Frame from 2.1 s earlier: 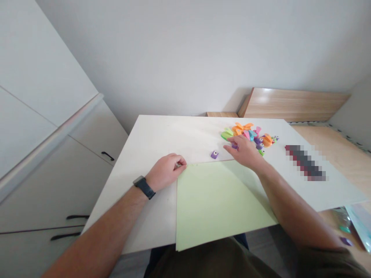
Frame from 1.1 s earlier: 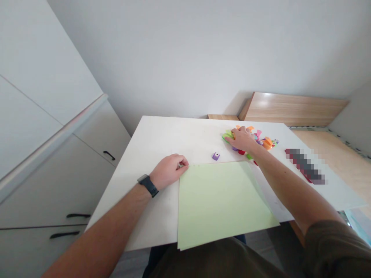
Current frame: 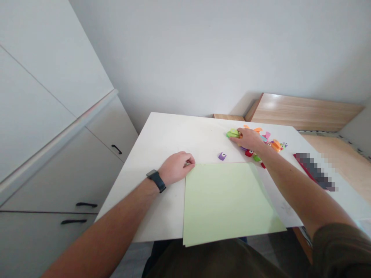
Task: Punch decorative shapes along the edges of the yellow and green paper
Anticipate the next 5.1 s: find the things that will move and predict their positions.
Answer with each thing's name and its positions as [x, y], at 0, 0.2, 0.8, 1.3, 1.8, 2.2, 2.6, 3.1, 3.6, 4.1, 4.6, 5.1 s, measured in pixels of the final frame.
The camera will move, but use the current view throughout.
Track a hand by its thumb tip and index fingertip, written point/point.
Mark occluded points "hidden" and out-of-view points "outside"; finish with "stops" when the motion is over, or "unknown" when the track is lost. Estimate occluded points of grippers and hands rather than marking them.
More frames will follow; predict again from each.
large green lever punch: [233, 134] [233, 133] [200, 120] [164, 127] stops
large pink lever punch: [256, 138] [256, 138] [256, 138] [256, 138] [256, 138] [187, 136] [182, 132] stops
large orange lever punch: [246, 127] [246, 127] [246, 127] [246, 127] [246, 127] [246, 127] [246, 127] [246, 127] [244, 131] [239, 131] [237, 130] [206, 127]
large orange lever punch: [258, 130] [258, 130] [258, 130] [258, 130] [258, 130] [258, 130] [258, 130] [258, 130] hidden hidden hidden [210, 123]
right hand: [232, 137]/[239, 135] [232, 137]/[238, 136] [199, 126]/[206, 123] [161, 132]/[172, 127] [170, 122]/[178, 119] [185, 137]/[190, 133] [185, 135]/[189, 127] [242, 124]/[251, 121] [241, 134]/[249, 131] [237, 135]/[242, 132] [234, 133]/[240, 131] [205, 130]/[212, 129]

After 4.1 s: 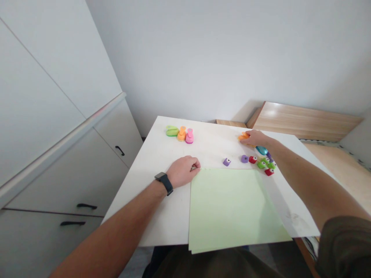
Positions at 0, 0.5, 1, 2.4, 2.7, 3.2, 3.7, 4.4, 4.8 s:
large orange lever punch: [244, 137] [241, 136] [212, 132] [194, 131] stops
large orange lever punch: hidden hidden [216, 128] [202, 132] stops
large blue lever punch: [261, 150] [261, 150] [261, 150] [261, 150] [264, 147] [262, 143] [260, 141] stops
large light pink lever punch: [269, 143] [269, 143] [269, 143] [269, 143] [266, 142] [266, 139] [264, 137] stops
right hand: [241, 141]/[246, 138] [238, 139]/[244, 137] [211, 135]/[217, 135] unknown

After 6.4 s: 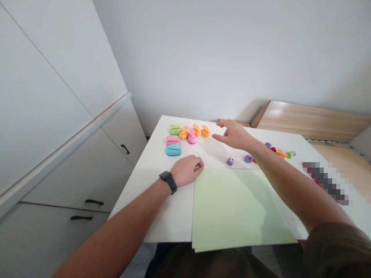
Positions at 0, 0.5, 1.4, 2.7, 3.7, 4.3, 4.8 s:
large orange lever punch: [282, 154] [282, 154] [277, 154] [194, 153] [201, 148] [198, 143] [198, 143]
right hand: [215, 135]/[218, 126] [269, 146]/[278, 143] [273, 144]/[275, 147] [186, 145]/[189, 146] [199, 150]/[202, 145] [202, 148]/[202, 141] [252, 130]/[257, 129]

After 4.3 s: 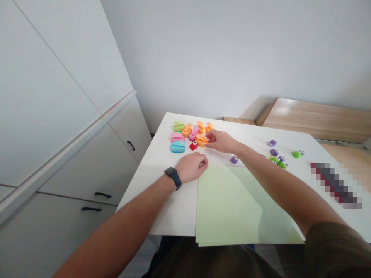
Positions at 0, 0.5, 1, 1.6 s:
right hand: [206, 145]/[206, 138] [257, 128]/[262, 127] unknown

